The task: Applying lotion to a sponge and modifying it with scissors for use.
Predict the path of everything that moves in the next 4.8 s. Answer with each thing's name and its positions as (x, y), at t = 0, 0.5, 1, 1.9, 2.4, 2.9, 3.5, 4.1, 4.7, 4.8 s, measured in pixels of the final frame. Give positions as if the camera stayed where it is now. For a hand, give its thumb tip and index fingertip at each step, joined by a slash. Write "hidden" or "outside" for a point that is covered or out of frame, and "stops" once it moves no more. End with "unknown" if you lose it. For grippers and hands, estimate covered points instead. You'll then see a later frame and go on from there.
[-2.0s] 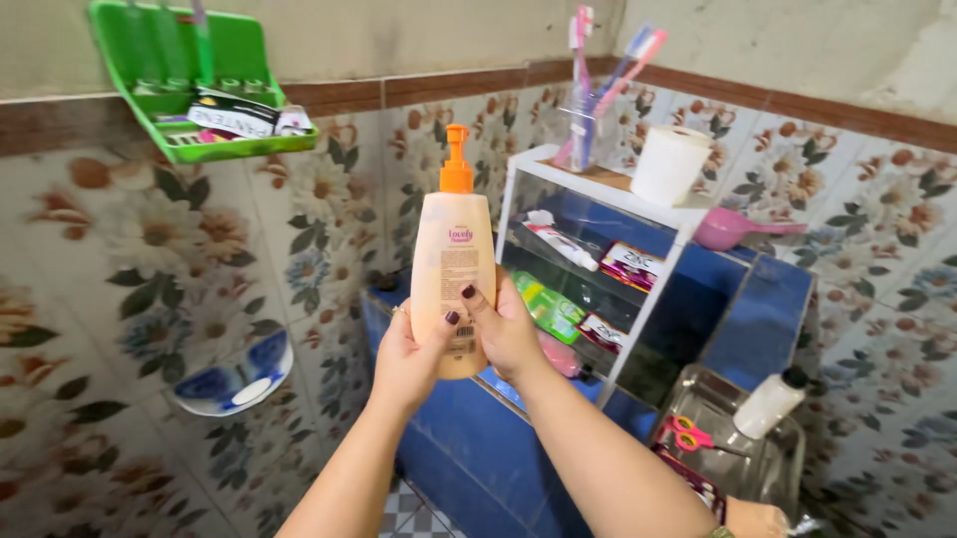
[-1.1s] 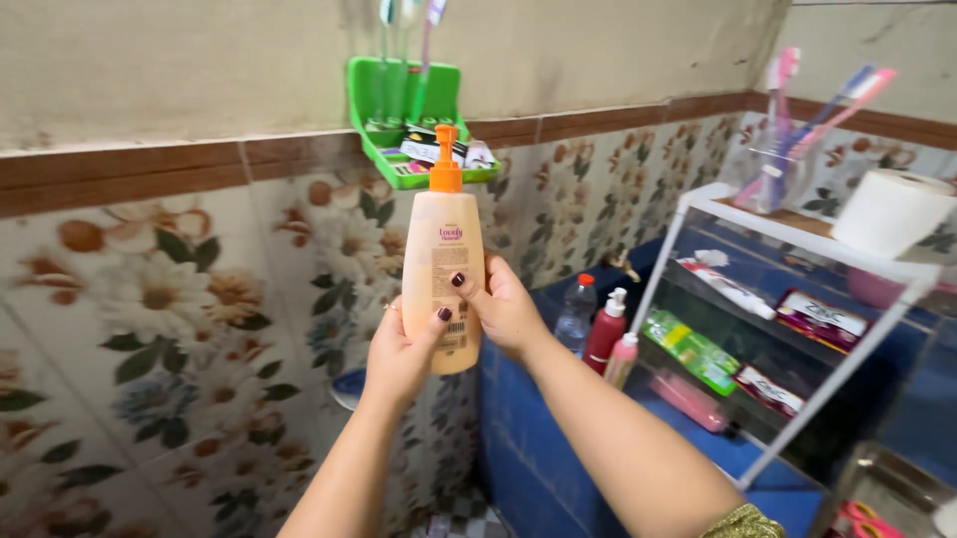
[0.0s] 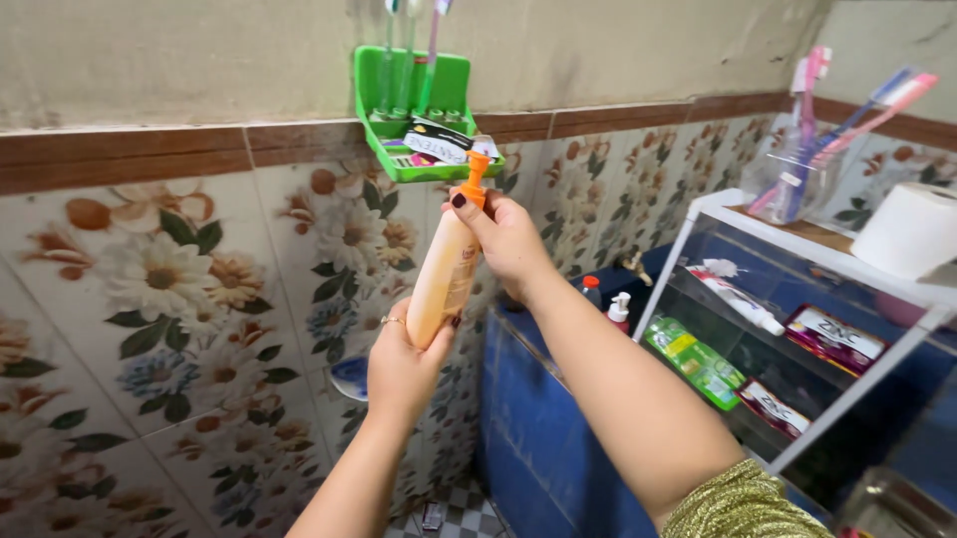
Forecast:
peach lotion bottle: (444, 273) (566, 278) (687, 304) (764, 349) (770, 355) (761, 356) (754, 357) stops
orange pump with dip tube: (473, 184) (615, 197) (752, 227) (839, 252) (831, 258) (830, 261) (819, 265) (813, 269) stops
left hand: (450, 325)/(423, 301) (562, 323)/(537, 293) (679, 347)/(659, 319) (741, 380)/(735, 355) (773, 342)/(765, 317) (768, 344)/(762, 317) (759, 346)/(753, 321) (750, 347)/(745, 322) stops
right hand: (460, 198)/(450, 199) (597, 210)/(588, 219) (728, 240)/(723, 243) (829, 269)/(806, 276) (809, 277)/(798, 284) (806, 277)/(831, 252) (803, 289)/(825, 247) (792, 295)/(814, 248) (787, 296)/(824, 247) (799, 296)/(819, 245)

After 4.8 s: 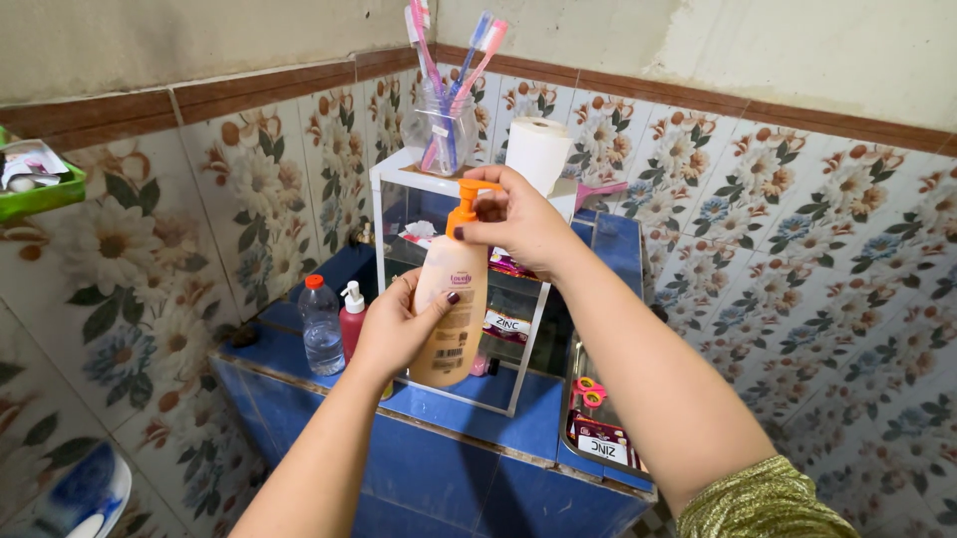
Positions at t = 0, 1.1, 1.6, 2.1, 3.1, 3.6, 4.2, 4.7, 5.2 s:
peach lotion bottle: (450, 309) (446, 312) (445, 315) (442, 316) (437, 324) (437, 330) (438, 334) (433, 336) (429, 338)
orange pump with dip tube: (464, 212) (460, 214) (459, 216) (454, 220) (466, 202) (478, 190) (502, 156) (524, 143) (540, 142)
left hand: (450, 296)/(443, 272) (447, 300)/(441, 275) (444, 303)/(439, 279) (443, 302)/(438, 279) (439, 316)/(431, 291) (441, 325)/(435, 298) (441, 330)/(434, 302) (433, 331)/(426, 305) (431, 331)/(423, 306)
right hand: (460, 234)/(462, 181) (456, 251)/(464, 179) (457, 249)/(471, 177) (456, 234)/(464, 178) (460, 224)/(457, 211) (469, 210)/(471, 196) (492, 169)/(499, 160) (522, 140)/(528, 140) (537, 133)/(542, 143)

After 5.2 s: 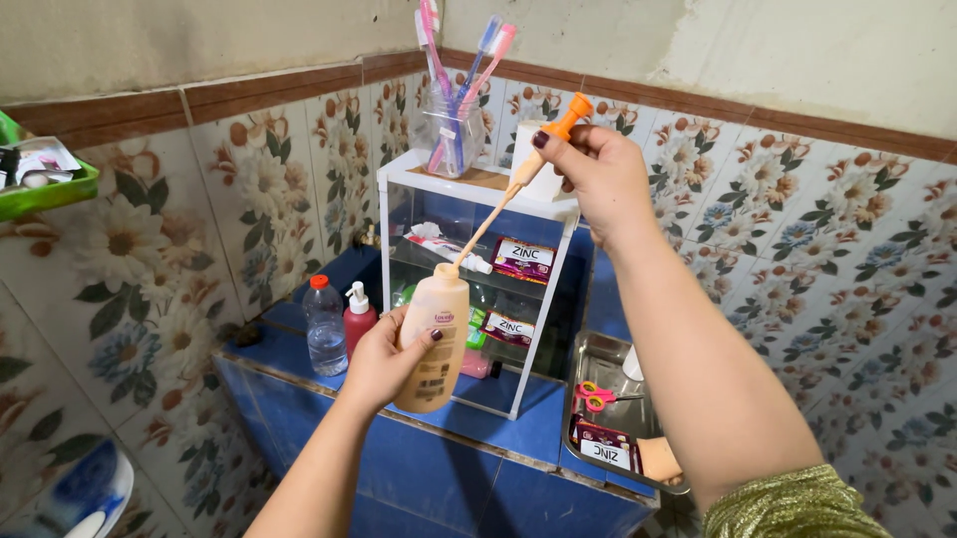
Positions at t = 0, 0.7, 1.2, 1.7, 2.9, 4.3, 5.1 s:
peach lotion bottle: (432, 341) (422, 347) (421, 346) (427, 335) (434, 396) (577, 380) (579, 376)
orange pump with dip tube: (544, 148) (559, 148) (572, 173) (539, 221) (528, 344) (676, 399) (662, 411)
left hand: (434, 334)/(427, 308) (426, 341)/(420, 317) (421, 339)/(413, 316) (425, 331)/(417, 314) (434, 402)/(429, 380) (576, 396)/(561, 385) (581, 398)/(560, 383)
right hand: (542, 139)/(547, 148) (563, 134)/(563, 148) (600, 160)/(587, 167) (575, 218)/(563, 223) (557, 350)/(547, 347) (701, 404)/(687, 401) (683, 425)/(673, 418)

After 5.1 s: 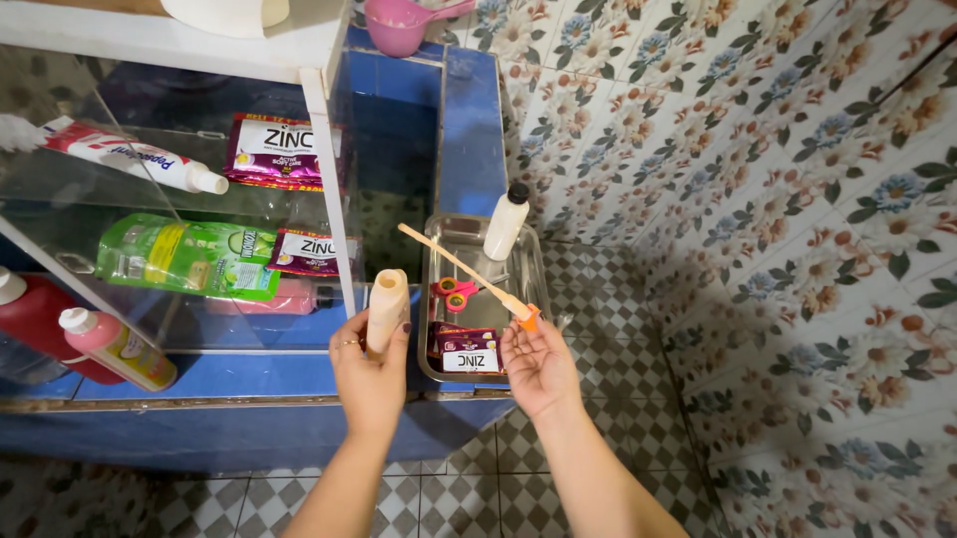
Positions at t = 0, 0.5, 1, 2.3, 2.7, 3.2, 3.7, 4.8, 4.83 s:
peach lotion bottle: (387, 311) (404, 330) stops
orange pump with dip tube: (514, 306) (516, 309) (510, 311) (494, 341) (492, 352) (484, 347) (481, 357) (474, 368) (474, 368)
left hand: (402, 330)/(370, 315) (445, 366)/(410, 350) (513, 347)/(486, 328) (496, 359)/(504, 352) (491, 370)/(500, 364) (481, 372)/(487, 366) (474, 380)/(480, 377) (469, 385)/(461, 381) (469, 385)/(461, 381)
right hand: (539, 319)/(529, 312) (537, 325)/(531, 319) (529, 331)/(512, 327) (529, 356)/(525, 344) (509, 371)/(504, 358) (500, 369)/(504, 354) (484, 379)/(497, 363) (477, 390)/(491, 370) (477, 391)/(491, 370)

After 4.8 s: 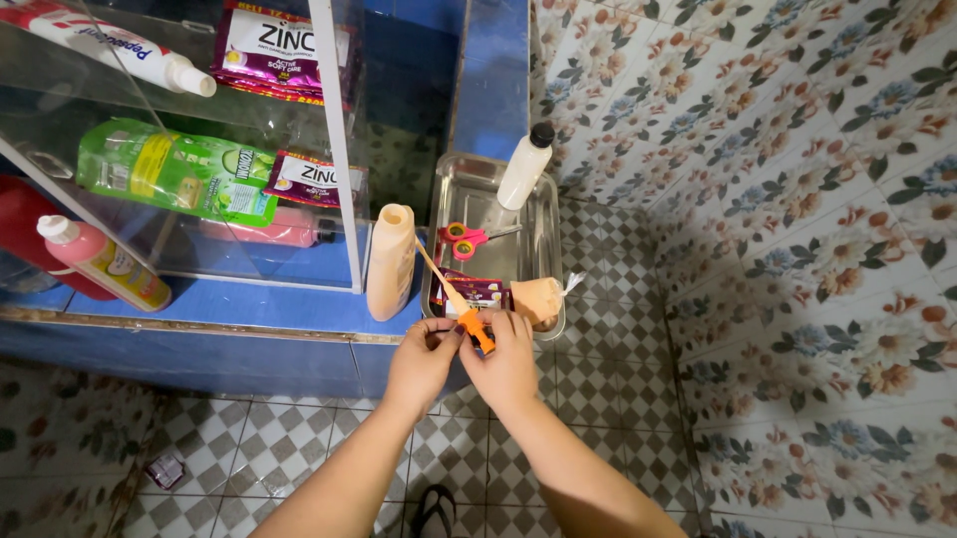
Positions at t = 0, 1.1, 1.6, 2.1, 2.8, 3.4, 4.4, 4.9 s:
orange pump with dip tube: (465, 314) (459, 321) (451, 329) stops
peach-colored knotted plastic pouch: (535, 300) (535, 300) (535, 300) (535, 300) (535, 300) (535, 300) (556, 301) (557, 301)
left hand: (458, 331)/(451, 326) (453, 332)/(445, 327) (441, 333)/(438, 333) (440, 331)/(435, 331) (431, 329)/(425, 330) (461, 306)/(454, 295) (551, 321)/(544, 285) (538, 317)/(545, 278)
right hand: (466, 337)/(482, 317) (460, 346)/(480, 326) (449, 352)/(467, 336) (447, 354)/(467, 334) (457, 336)/(479, 317) (496, 313)/(513, 299) (567, 296)/(580, 286) (567, 290)/(570, 287)

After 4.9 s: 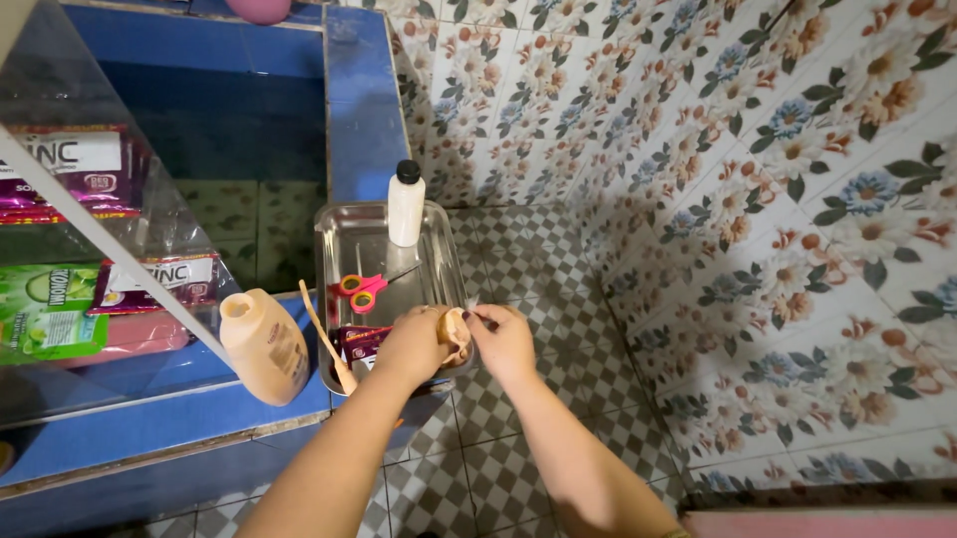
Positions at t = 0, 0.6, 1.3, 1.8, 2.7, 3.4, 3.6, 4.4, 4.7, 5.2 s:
peach-colored knotted plastic pouch: (453, 333) (439, 327) (392, 288) (372, 284) (67, 334) outside outside hidden outside outside
left hand: (447, 349)/(446, 309) (431, 335)/(412, 306) (378, 311)/(393, 299) (355, 295)/(365, 283) (29, 345)/(62, 295) outside outside outside outside outside
right hand: (468, 316)/(473, 311) (451, 304)/(449, 300) (451, 270)/(443, 264) (431, 285)/(422, 272) (221, 316)/(212, 285) outside outside outside outside outside

